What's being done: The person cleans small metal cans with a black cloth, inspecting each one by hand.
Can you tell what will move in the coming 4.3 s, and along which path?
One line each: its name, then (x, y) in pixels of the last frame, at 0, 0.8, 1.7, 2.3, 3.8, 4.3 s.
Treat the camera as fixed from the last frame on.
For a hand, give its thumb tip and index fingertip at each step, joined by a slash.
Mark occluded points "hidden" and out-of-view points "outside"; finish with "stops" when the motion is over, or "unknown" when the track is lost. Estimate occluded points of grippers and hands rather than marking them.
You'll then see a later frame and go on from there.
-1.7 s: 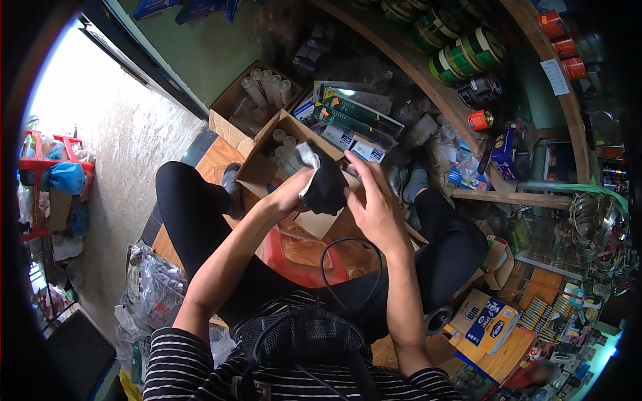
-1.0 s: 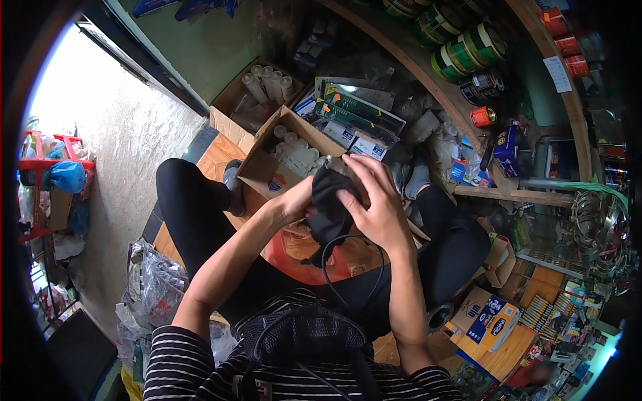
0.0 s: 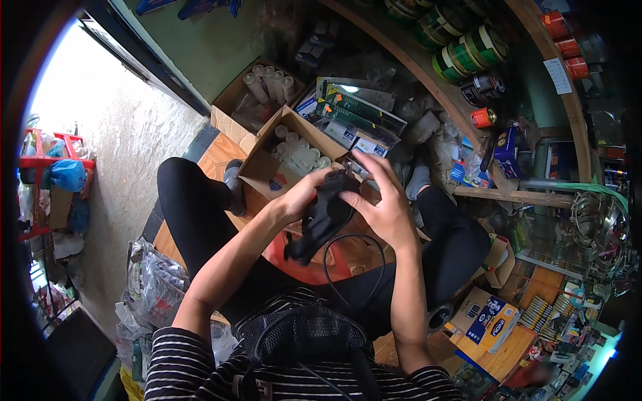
black cloth: (327, 211) (332, 172) (352, 166) (354, 173) (363, 168) (381, 158)
small orange metal can: (325, 188) (315, 167) (339, 166) (340, 161) (344, 165) (351, 163)
left hand: (336, 170)/(352, 179) (314, 141)/(333, 157) (329, 148)/(343, 164) (334, 155)/(342, 153) (349, 180)/(350, 150) (356, 183)/(350, 149)
right hand: (346, 191)/(358, 155) (335, 195)/(342, 184) (359, 176)/(369, 173) (356, 175)/(364, 171) (363, 168)/(373, 166) (381, 170)/(382, 169)

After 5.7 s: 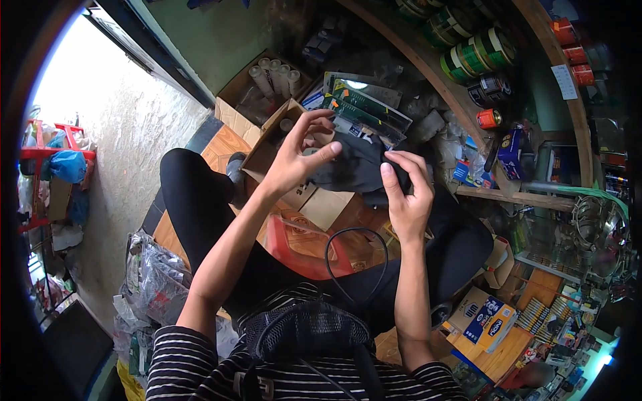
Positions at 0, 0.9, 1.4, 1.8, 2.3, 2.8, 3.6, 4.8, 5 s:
black cloth: (354, 166) (341, 177) (345, 181) (346, 175) (348, 189) (330, 191) (328, 183) (322, 183) (327, 186)
left hand: (342, 146)/(334, 111) (322, 156)/(339, 159) (330, 147)/(358, 157) (337, 159)/(342, 179) (358, 198)/(355, 170) (332, 172)/(341, 159) (328, 170)/(344, 162) (335, 179)/(339, 160) (334, 178)/(338, 164)
right hand: (386, 166)/(390, 156) (332, 200)/(375, 142) (351, 178)/(364, 148) (351, 179)/(374, 137) (373, 165)/(373, 158) (322, 208)/(358, 151) (314, 208)/(352, 146) (308, 206)/(342, 150) (317, 197)/(338, 153)

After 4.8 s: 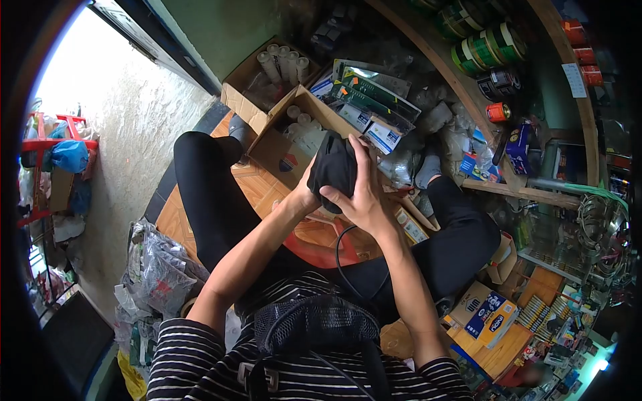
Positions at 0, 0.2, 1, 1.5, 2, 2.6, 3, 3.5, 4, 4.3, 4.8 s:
black cloth: (333, 168) (338, 171) (346, 163) (343, 161) (358, 154) (350, 211) (291, 303) (232, 372) (237, 205) (253, 176) (193, 252)
left hand: (345, 165)/(350, 146) (344, 164)/(348, 150) (325, 137)/(356, 143) (339, 155)/(349, 145) (341, 146)/(358, 148) (343, 224)/(346, 183) (264, 285)/(295, 277) (187, 358)/(212, 313) (230, 196)/(250, 185) (225, 182)/(254, 171) (195, 252)/(206, 221)
right hand: (320, 191)/(356, 134) (329, 181)/(351, 137) (357, 157)/(360, 142) (334, 171)/(364, 133) (353, 161)/(361, 136) (355, 229)/(362, 202) (278, 349)/(297, 304) outside/(237, 395) (241, 233)/(229, 180) (263, 163)/(269, 154) (224, 291)/(186, 242)

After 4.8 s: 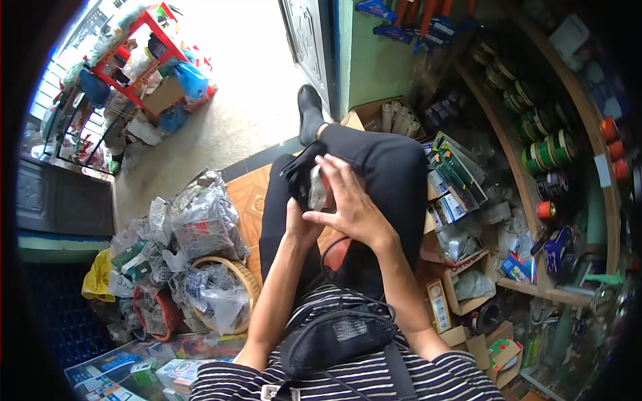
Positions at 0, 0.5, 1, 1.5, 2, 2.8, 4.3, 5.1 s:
black cloth: (305, 177) (280, 200) (275, 187) (301, 212) (387, 219) (386, 202) (385, 204) (401, 218)
left hand: (299, 184)/(320, 172) (269, 192)/(289, 188) (262, 185)/(284, 178) (303, 212)/(319, 206) (374, 208)/(381, 214) (374, 192)/(368, 186) (373, 195)/(376, 180) (384, 212)/(381, 186)
right hand: (311, 215)/(323, 156) (343, 191)/(357, 197) (337, 151)/(350, 163) (302, 248)/(325, 231) (367, 225)/(388, 197) (371, 222)/(402, 193) (377, 221)/(402, 192) (380, 230)/(414, 210)

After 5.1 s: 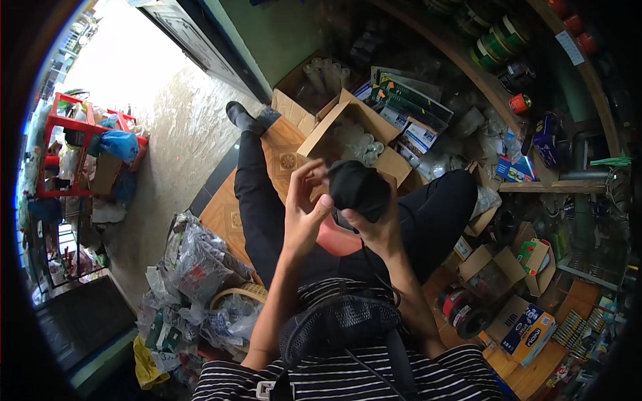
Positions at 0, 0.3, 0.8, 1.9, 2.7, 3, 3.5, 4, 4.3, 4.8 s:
black cloth: (358, 188) (338, 199) (345, 203) (370, 201) (337, 224) (324, 219) (373, 217) (332, 207) (354, 221) (341, 234)
small orange metal can: hidden hidden hidden (343, 191) (328, 199) (371, 195) (367, 205) (363, 215) (384, 213) (379, 207)
left hand: (333, 195)/(321, 163) (322, 200)/(328, 170) (319, 179)/(325, 196) (345, 214)/(323, 164) (335, 225)/(328, 193) (316, 204)/(325, 183) (363, 228)/(374, 172) (335, 199)/(336, 186) (350, 212)/(349, 202) (333, 220)/(338, 210)
right hand: (340, 214)/(370, 171) (332, 223)/(348, 182) (336, 224)/(349, 178) (358, 213)/(361, 194) (333, 246)/(348, 187) (360, 231)/(364, 176) (366, 221)/(348, 189) (345, 248)/(363, 181) (370, 225)/(371, 191) (380, 210)/(376, 190)

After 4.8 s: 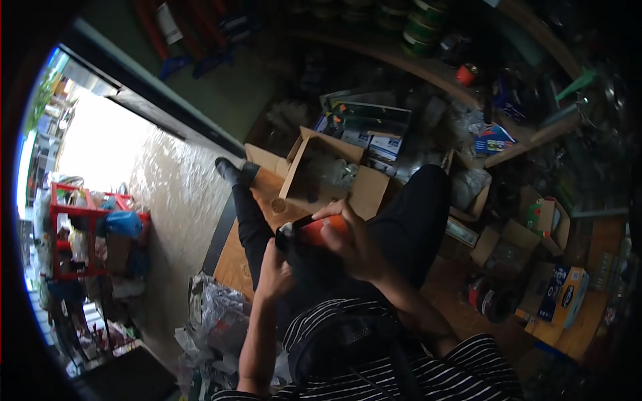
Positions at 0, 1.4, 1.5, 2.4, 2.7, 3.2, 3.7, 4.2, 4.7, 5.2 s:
black cloth: (309, 261) (318, 206) (312, 208) (342, 216) (340, 195) stops
small orange metal can: (325, 230) (443, 57) (441, 60) stops
left hand: (298, 251)/(300, 241) (309, 210)/(307, 211) (311, 211)/(309, 211) (326, 203)/(327, 175) outside (218, 395)/(217, 362) (214, 378)/(204, 335) (223, 371)/(204, 327) (237, 367)/(216, 317) (279, 308)/(270, 234)
right hand: (320, 232)/(318, 216) (437, 57)/(450, 42) (434, 59)/(445, 42) (339, 185)/(338, 190) (340, 176)/(341, 181) (341, 181)/(344, 186) stops

